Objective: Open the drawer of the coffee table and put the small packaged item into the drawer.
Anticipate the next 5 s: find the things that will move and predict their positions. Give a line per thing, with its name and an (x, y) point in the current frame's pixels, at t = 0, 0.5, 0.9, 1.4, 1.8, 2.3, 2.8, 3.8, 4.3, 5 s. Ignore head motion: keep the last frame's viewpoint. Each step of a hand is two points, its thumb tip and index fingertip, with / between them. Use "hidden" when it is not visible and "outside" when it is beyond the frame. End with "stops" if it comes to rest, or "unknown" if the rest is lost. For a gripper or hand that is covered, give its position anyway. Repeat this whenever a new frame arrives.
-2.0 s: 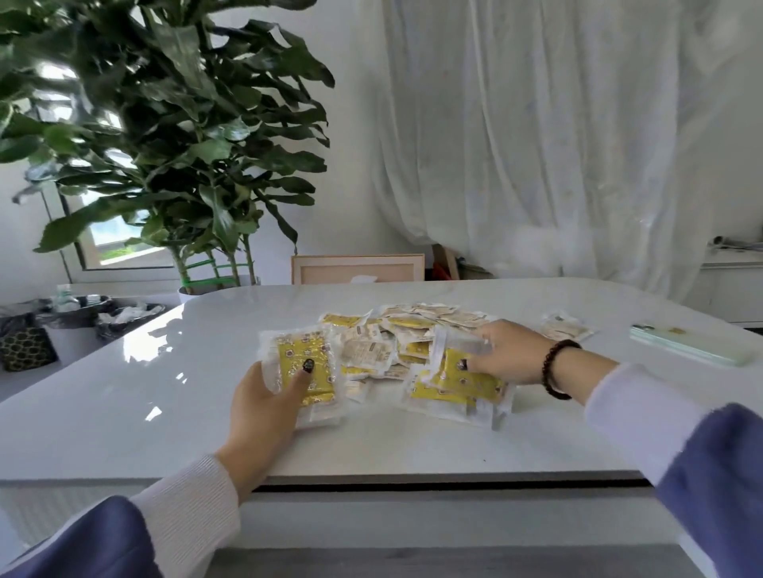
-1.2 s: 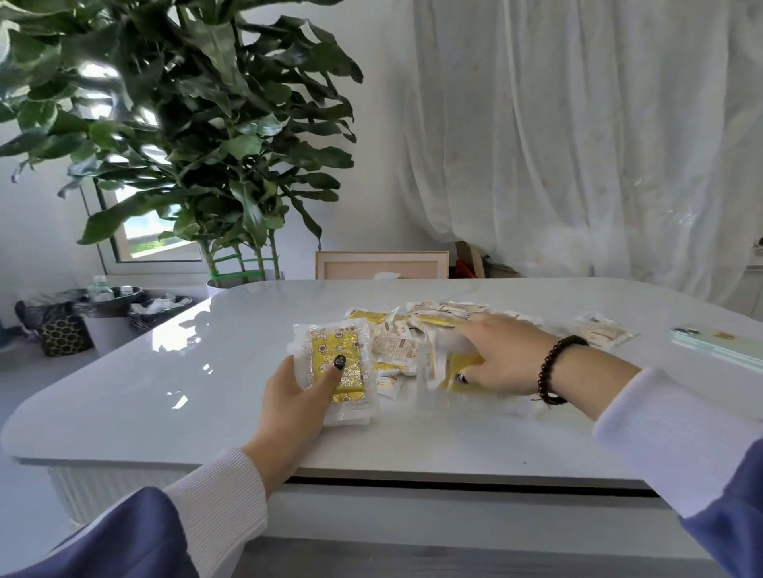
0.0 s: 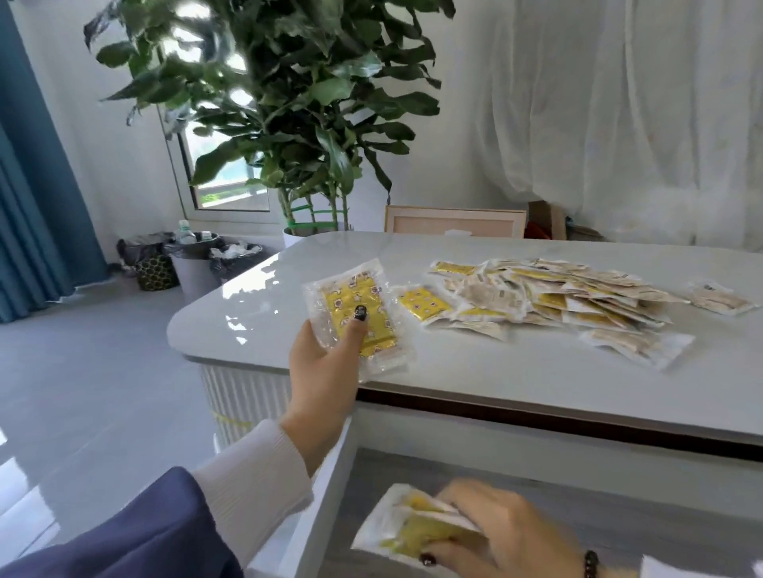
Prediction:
bunch of yellow packets: (417, 534) (378, 487) (369, 486) (376, 483) stops
bunch of yellow packets: (359, 316) (334, 350) (350, 357) (369, 373) (422, 399) (486, 505) (450, 505) (454, 484) stops
bunch of yellow packets: (422, 303) (422, 303) (422, 303) (422, 303) (422, 303) (422, 303) (422, 303) (422, 303) (422, 294) (468, 297)
left hand: (360, 313)/(353, 310) (335, 347)/(328, 340) (350, 354)/(344, 345) (367, 370)/(364, 355) (414, 386)/(414, 372) (369, 372)/(386, 384) (371, 375)/(386, 387) (421, 303)/(400, 300) (435, 294)/(397, 290) (467, 290)/(466, 264)
right hand: (413, 532)/(424, 516) (382, 461)/(390, 479) (379, 482)/(389, 483) (424, 441)/(433, 469) (424, 401)/(416, 413) (496, 511)/(493, 522) (455, 498)/(465, 502) (584, 328)/(581, 336) (610, 309)/(624, 284) (577, 287)/(562, 286)

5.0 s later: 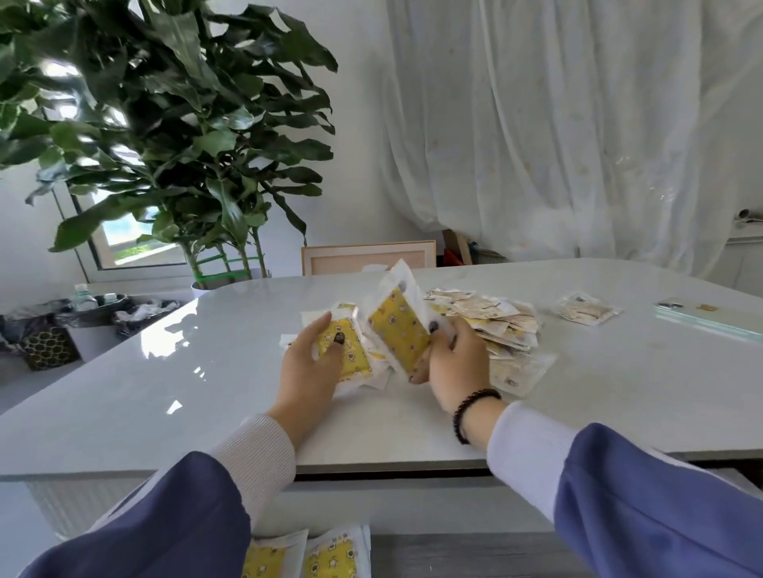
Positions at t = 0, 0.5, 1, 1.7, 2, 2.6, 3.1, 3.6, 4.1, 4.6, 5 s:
bunch of yellow packets: hidden (446, 313) (475, 321) (448, 309) (375, 318) (380, 334) (405, 372) (395, 363) (404, 362) (411, 365) (415, 360)
bunch of yellow packets: (341, 348) (324, 342) (324, 343) (264, 337) (262, 339) (287, 336) (349, 347) (347, 327) (364, 335) (363, 336) (343, 325)
left hand: (338, 341)/(336, 313) (314, 342)/(317, 309) (328, 344)/(333, 321) (289, 355)/(286, 319) (284, 356)/(289, 324) (316, 341)/(311, 322) (391, 386)/(374, 345) (381, 361)/(379, 347) (392, 380)/(388, 363) (393, 374)/(391, 361) (375, 358)/(364, 351)
right hand: (439, 325)/(427, 325) (429, 333)/(429, 308) (473, 343)/(468, 308) (455, 305)/(463, 284) (397, 336)/(389, 317) (418, 312)/(414, 305) (405, 349)/(416, 326) (410, 359)/(420, 347) (410, 360)/(432, 359) (412, 379)/(409, 364) (413, 366)/(425, 309)

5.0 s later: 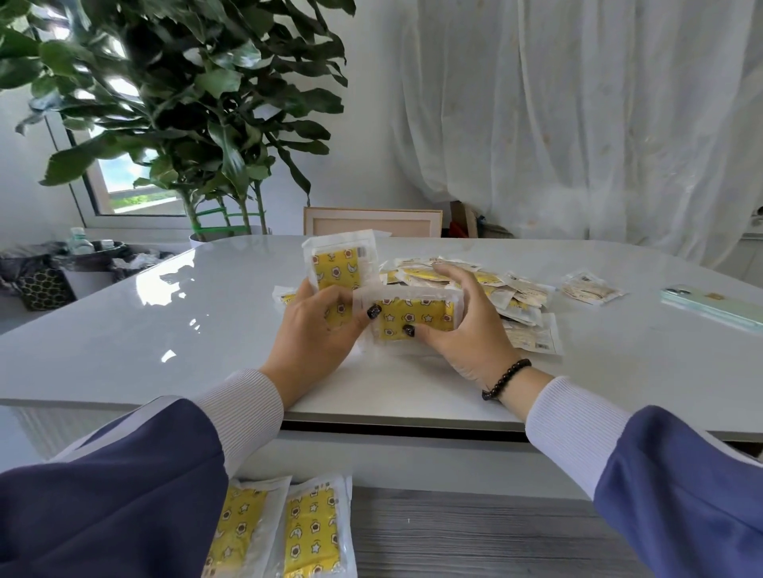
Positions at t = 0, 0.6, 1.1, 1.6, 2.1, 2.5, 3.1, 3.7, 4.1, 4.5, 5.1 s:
bunch of yellow packets: (411, 317) (401, 316) (404, 317) (433, 549) (390, 544) (391, 546) (400, 531) stops
bunch of yellow packets: (340, 278) (350, 284) (354, 291) (353, 301) (353, 300) (329, 313) (417, 493) (504, 565) (467, 550) (466, 550) (466, 525)
left hand: (371, 315)/(360, 307) (361, 314)/(358, 320) (367, 313)/(365, 329) (376, 312)/(371, 321) (369, 306)/(371, 317) (338, 309)/(361, 320) (423, 520)/(431, 463) outside/(438, 502) outside/(433, 511) outside/(432, 517) (410, 392)/(420, 391)
right hand: (409, 325)/(427, 268) (403, 316)/(417, 292) (409, 310)/(411, 297) (423, 530)/(433, 545) (405, 531)/(414, 531) (401, 499)/(425, 510) (465, 471)/(426, 511) (492, 546)/(492, 569) (459, 534)/(476, 546) (468, 519)/(491, 504) (472, 382)/(481, 397)

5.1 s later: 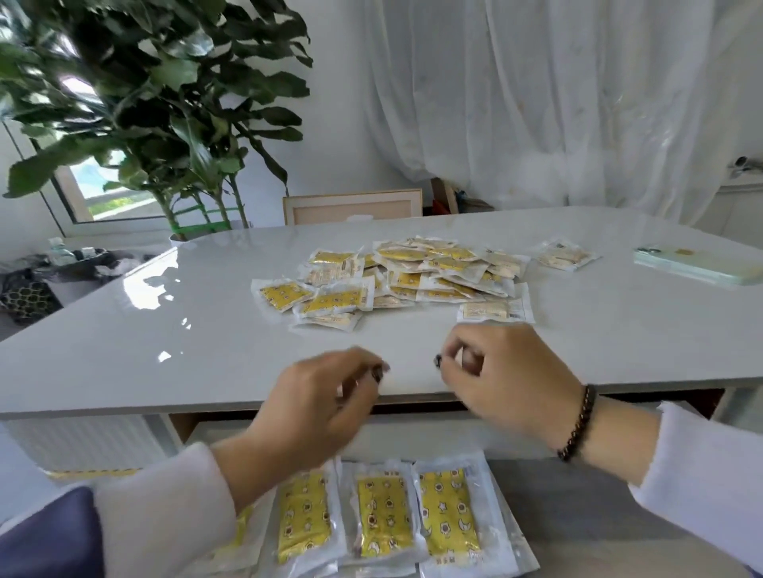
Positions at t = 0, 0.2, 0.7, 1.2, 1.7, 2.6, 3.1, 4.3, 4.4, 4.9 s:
bunch of yellow packets: (334, 300) (337, 297) (323, 266) (276, 263) (358, 274) (386, 266) (460, 264) (446, 270) (443, 273) (421, 278)
bunch of yellow packets: (284, 294) (284, 294) (284, 294) (284, 294) (284, 294) (290, 289) (308, 293) (342, 236) (347, 255) (346, 289)
left hand: (378, 371)/(390, 369) (339, 316)/(338, 292) (306, 283)/(307, 297) (265, 274)/(271, 264) (341, 288)/(348, 276) (306, 291)/(263, 279) (334, 302)/(286, 305) (334, 253)/(331, 241) (339, 273)/(326, 257) (334, 300)/(329, 279)
right hand: (439, 356)/(448, 370) (426, 296)/(426, 307) (360, 308)/(365, 277) (354, 297)/(347, 297) (389, 276)/(380, 258) (409, 271)/(410, 245) (481, 266)/(478, 252) (461, 271)/(464, 247) (459, 272)/(462, 246) (435, 286)/(421, 243)

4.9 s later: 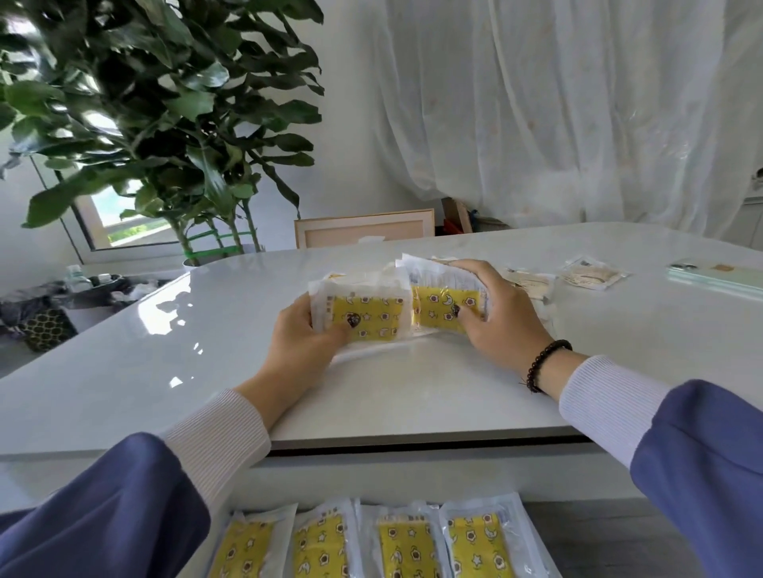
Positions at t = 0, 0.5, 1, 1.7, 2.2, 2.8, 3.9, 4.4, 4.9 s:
bunch of yellow packets: (445, 301) (465, 311) (613, 541) outside outside (603, 565) (596, 554) stops
bunch of yellow packets: (364, 315) (372, 320) (376, 341) (476, 552) (461, 553) (464, 556) outside (697, 504) (689, 550)
left hand: (351, 326)/(346, 305) (349, 324)/(349, 296) (361, 358)/(361, 320) (456, 546)/(471, 514) (440, 552)/(452, 519) (444, 556)/(455, 526) (497, 573)/(488, 541) outside/(542, 576) outside
right hand: (458, 309)/(443, 265) (479, 312)/(471, 274) (620, 518)/(588, 496) (601, 532)/(541, 508) outside/(583, 534) outside/(575, 537) outside/(517, 550) (725, 528)/(728, 496) (708, 552)/(725, 566)

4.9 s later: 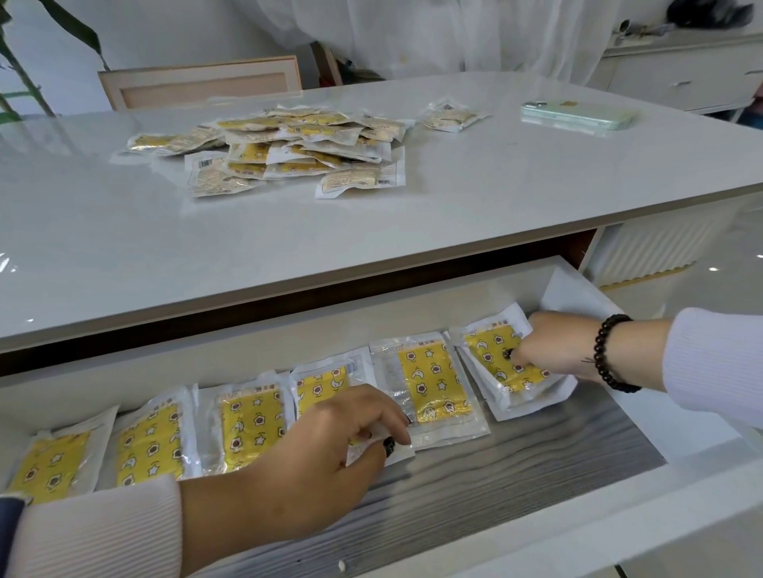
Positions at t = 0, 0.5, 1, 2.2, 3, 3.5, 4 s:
bunch of yellow packets: (508, 358) (499, 365) (489, 359) stops
bunch of yellow packets: (218, 175) (218, 175) (218, 175) (185, 167) (198, 174) (200, 163) (203, 164)
left hand: (381, 437)/(415, 444) (390, 406)/(427, 413) (339, 252)/(378, 245) (177, 167)/(191, 177) (145, 159)/(167, 160) (156, 155)/(139, 123) (166, 158)/(152, 134)
right hand: (514, 354)/(525, 361) (504, 343)/(528, 336) (422, 229)/(423, 242) (296, 149)/(289, 141) (267, 173)/(212, 165) (272, 163)/(225, 94) (253, 174)/(249, 122)

